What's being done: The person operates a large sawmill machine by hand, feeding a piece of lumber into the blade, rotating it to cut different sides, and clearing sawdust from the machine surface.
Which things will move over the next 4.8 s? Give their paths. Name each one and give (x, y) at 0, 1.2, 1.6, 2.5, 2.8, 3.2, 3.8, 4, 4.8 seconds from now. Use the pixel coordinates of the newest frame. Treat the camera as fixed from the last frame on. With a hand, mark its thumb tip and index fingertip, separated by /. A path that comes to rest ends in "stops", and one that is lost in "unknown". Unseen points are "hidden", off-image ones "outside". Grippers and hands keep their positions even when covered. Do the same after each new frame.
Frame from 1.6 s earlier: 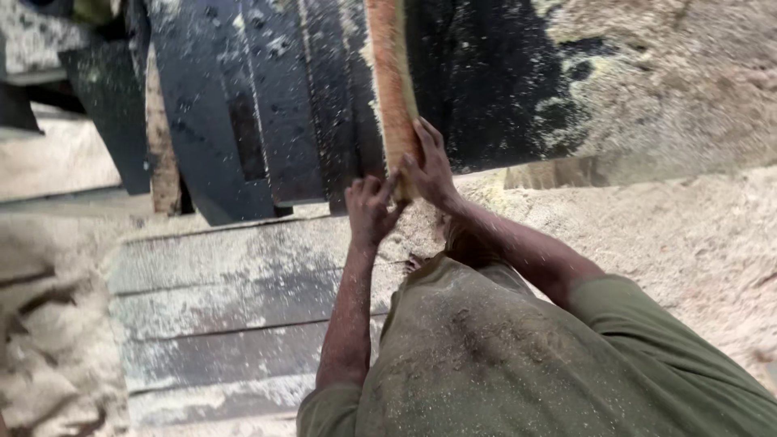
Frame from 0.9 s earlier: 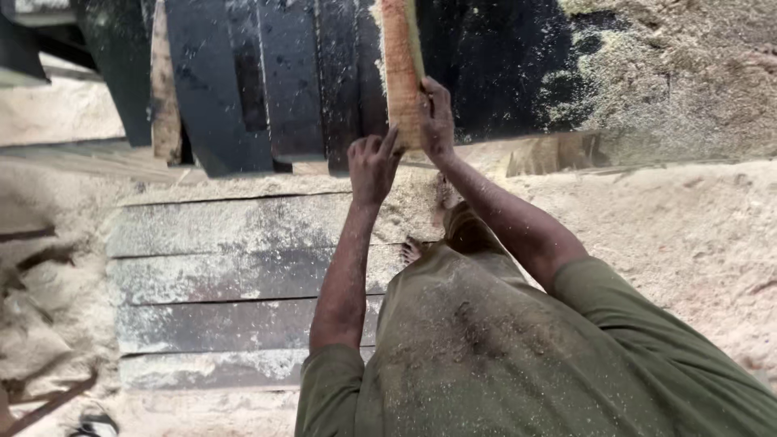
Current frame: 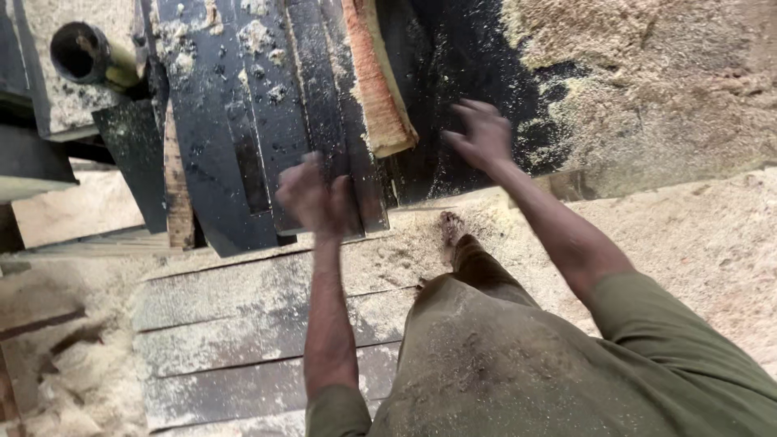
left hand: (351, 171)/(320, 147) (317, 182)/(285, 169) stops
right hand: (438, 132)/(452, 101) (477, 142)/(489, 113) (477, 143)/(489, 115) unknown

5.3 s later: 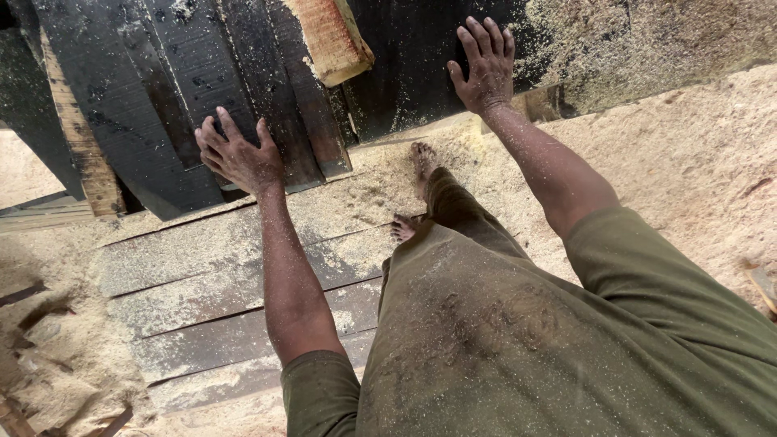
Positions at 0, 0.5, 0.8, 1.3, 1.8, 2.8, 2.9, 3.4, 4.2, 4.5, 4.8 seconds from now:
left hand: (260, 117)/(215, 104) (259, 118)/(214, 105) (259, 118)/(214, 105) (260, 117)/(215, 104) (261, 113)/(214, 102) (261, 114)/(216, 103) (259, 113)/(213, 102) (255, 112)/(210, 102) (246, 110)/(203, 104) (249, 106)/(206, 100) (250, 105)/(206, 99)

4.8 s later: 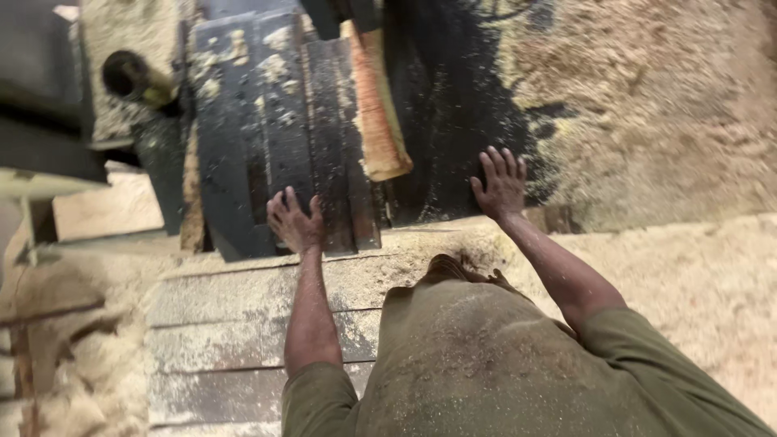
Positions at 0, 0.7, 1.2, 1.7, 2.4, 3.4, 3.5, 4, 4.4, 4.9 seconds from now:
left hand: (316, 190)/(286, 182) (314, 195)/(284, 186) (312, 198)/(284, 188) (312, 197)/(283, 189) (312, 196)/(283, 187) (313, 195)/(285, 186) (314, 195)/(286, 186) (316, 192)/(287, 184) (372, 179)/(328, 150) (579, 270)/(553, 19)
right hand: (469, 173)/(482, 146) (470, 177)/(482, 149) (468, 177)/(482, 150) (468, 178)/(480, 151) (479, 157)/(492, 128) (495, 163)/(507, 137) stops

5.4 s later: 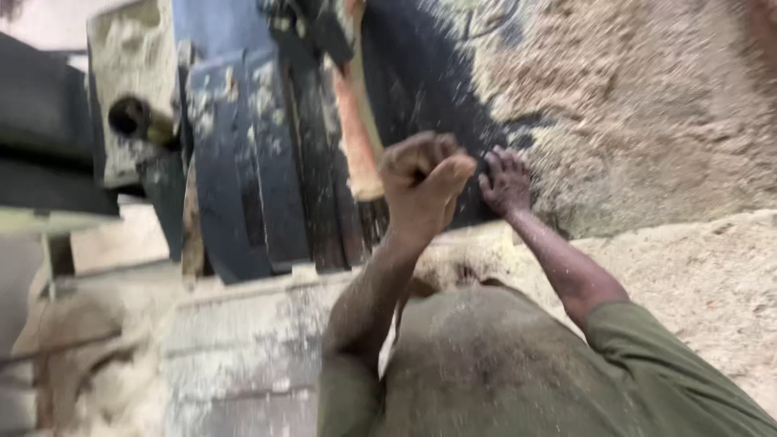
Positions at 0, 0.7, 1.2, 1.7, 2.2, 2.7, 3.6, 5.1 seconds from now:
left hand: (460, 162)/(422, 189) (476, 166)/(428, 107) (441, 245)/(415, 216) (403, 301)/(386, 304) (406, 320)/(408, 327) (321, 254)/(309, 252) (299, 215)/(276, 217) (300, 210)/(276, 211)
right hand: (477, 173)/(486, 146) (477, 172)/(484, 143) (487, 84)/(513, 41) outside (473, 175)/(485, 144) (471, 172)/(485, 141) (420, 177)/(415, 157) (468, 173)/(475, 147)

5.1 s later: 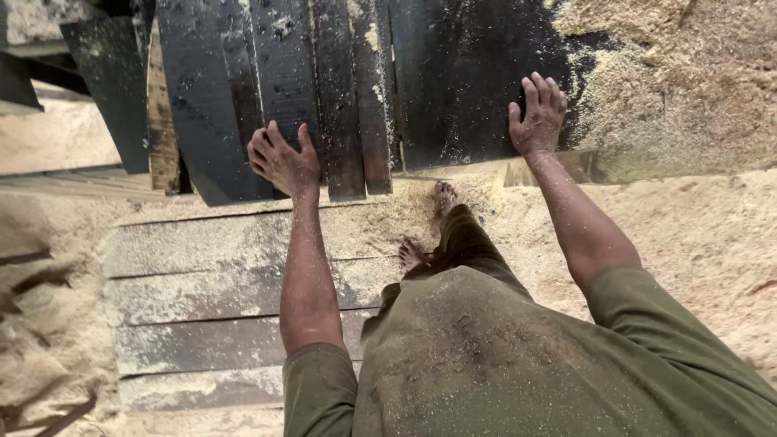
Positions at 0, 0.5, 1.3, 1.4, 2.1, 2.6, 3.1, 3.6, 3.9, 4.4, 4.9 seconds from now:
curved reddish wood slab: hidden hidden (466, 64) (463, 93) (457, 108) (404, 133) (399, 120) (397, 103) (392, 67) (383, 46) (383, 46)
long orange-brown timber plank: hidden hidden outside outside outside outside outside outside (722, 13) (688, 57) (663, 91)
left hand: (303, 119)/(271, 117) (299, 126)/(269, 125) (413, 184)/(389, 169) (452, 208)/(433, 193) (458, 214)/(448, 205) (414, 213)/(408, 207) (417, 213)/(376, 189) (405, 202)/(397, 178) (384, 122)/(387, 100) (393, 284)/(370, 273) (396, 248)/(385, 241)
right hand: (509, 96)/(524, 64) (501, 79)/(522, 43) (460, 187)/(491, 149) (463, 204)/(483, 165) (428, 146)/(451, 102) (376, 134)/(399, 87) (387, 143)/(398, 98) (406, 156)/(412, 124) (375, 68)/(397, 16) unknown

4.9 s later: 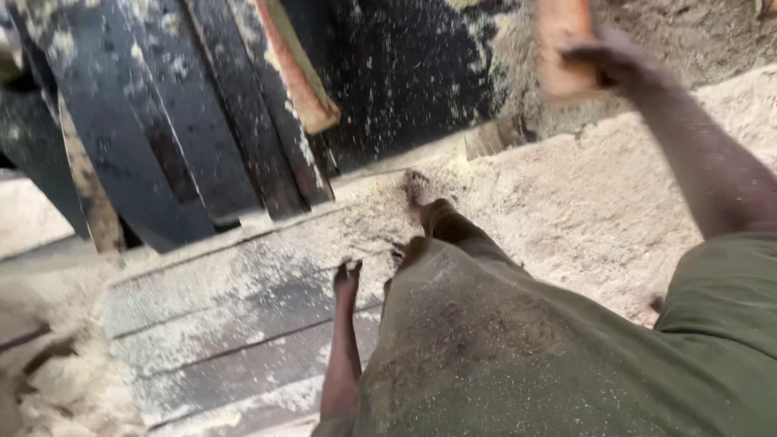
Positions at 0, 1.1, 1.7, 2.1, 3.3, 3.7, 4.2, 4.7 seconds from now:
long orange-brown timber plank: (566, 42) (475, 141) (474, 143) (473, 144) (419, 280) (386, 252) (383, 213) (359, 164)
left hand: (360, 250)/(351, 245) (440, 234)/(428, 213) (420, 251)/(407, 244) (429, 252)/(417, 245) (444, 362)/(436, 341) (409, 331)/(408, 318) (406, 311)/(404, 298) (392, 256)/(385, 240)
right hand: (547, 70)/(579, 15) (473, 198)/(507, 145) unknown

